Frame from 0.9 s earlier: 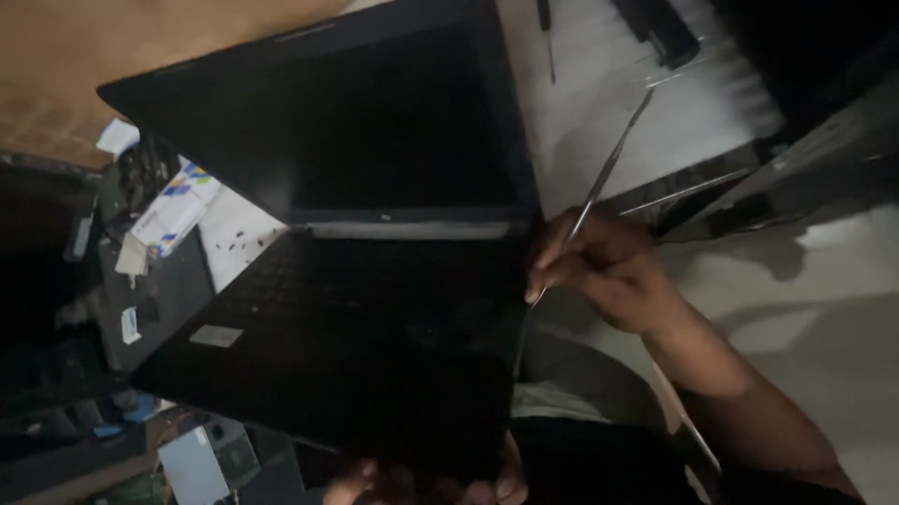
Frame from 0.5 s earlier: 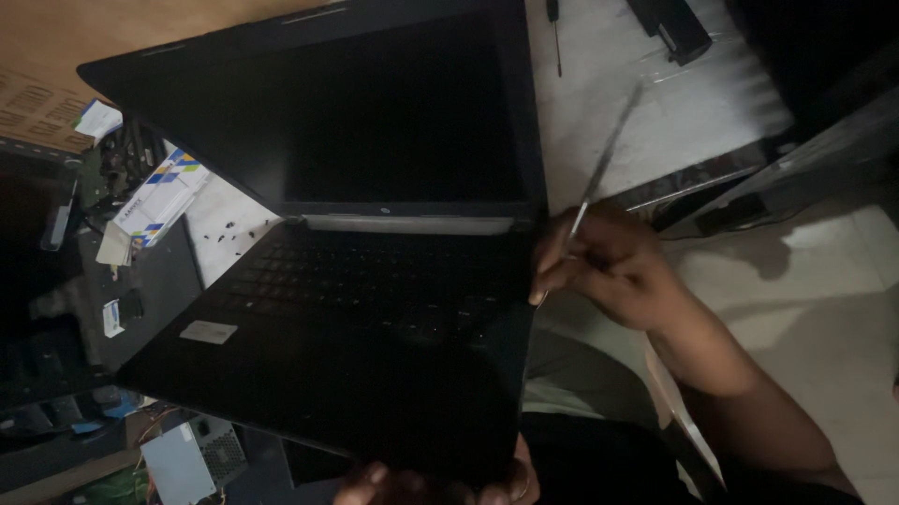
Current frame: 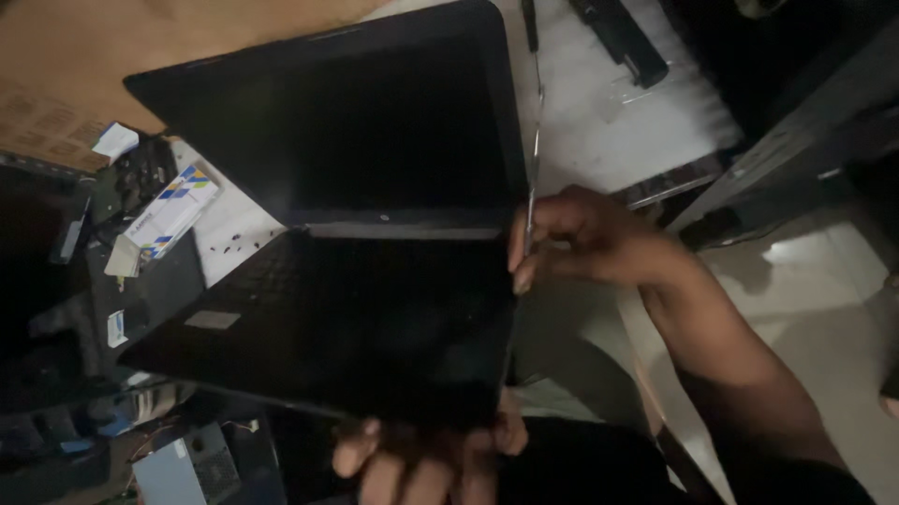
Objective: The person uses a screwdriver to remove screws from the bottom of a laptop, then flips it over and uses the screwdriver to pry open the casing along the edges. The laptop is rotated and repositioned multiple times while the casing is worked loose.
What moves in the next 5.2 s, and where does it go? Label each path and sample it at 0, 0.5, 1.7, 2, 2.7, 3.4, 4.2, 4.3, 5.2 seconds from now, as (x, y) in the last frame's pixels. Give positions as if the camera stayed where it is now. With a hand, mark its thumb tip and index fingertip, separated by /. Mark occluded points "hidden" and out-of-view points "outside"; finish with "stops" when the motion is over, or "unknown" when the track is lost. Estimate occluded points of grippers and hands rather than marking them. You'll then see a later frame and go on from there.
thin metal pry tool: (532, 196) (546, 197) (578, 260) (586, 222) (591, 279) (619, 259) (616, 220) (618, 219) (590, 227)
left hand: (504, 448)/(472, 436) (478, 413)/(471, 430) (505, 430)/(485, 439) (499, 434)/(483, 447) (504, 449)/(486, 454) (498, 433)/(477, 436) (496, 435)/(479, 440) (499, 434)/(485, 435) (507, 441)/(486, 443)
right hand: (524, 278)/(518, 266) (530, 269)/(521, 261) (555, 300)/(564, 298) (537, 301)/(548, 295) (549, 320)/(548, 320) (551, 285)/(569, 289) (549, 270)/(565, 277) (546, 270)/(562, 276) (551, 253)/(533, 244)

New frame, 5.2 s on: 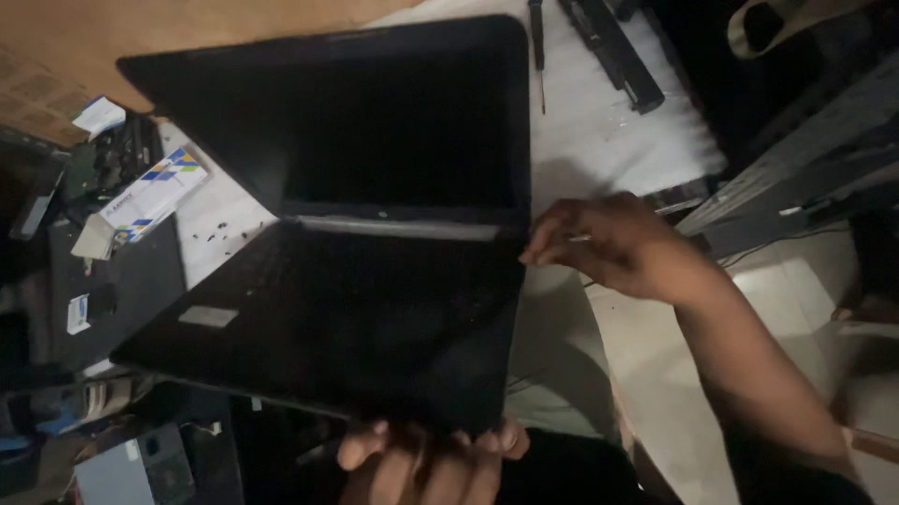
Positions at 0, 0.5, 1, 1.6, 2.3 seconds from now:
thin metal pry tool: (590, 236) (608, 222) (574, 212) (540, 214) (587, 217)
left hand: (501, 437)/(481, 438) (500, 452)/(482, 449) (508, 450)/(491, 455) (498, 444)/(489, 449) (490, 405)/(481, 421)
right hand: (551, 259)/(535, 248) (570, 266)/(567, 247) (555, 266)/(539, 240) (549, 270)/(528, 261) (557, 254)/(569, 245)

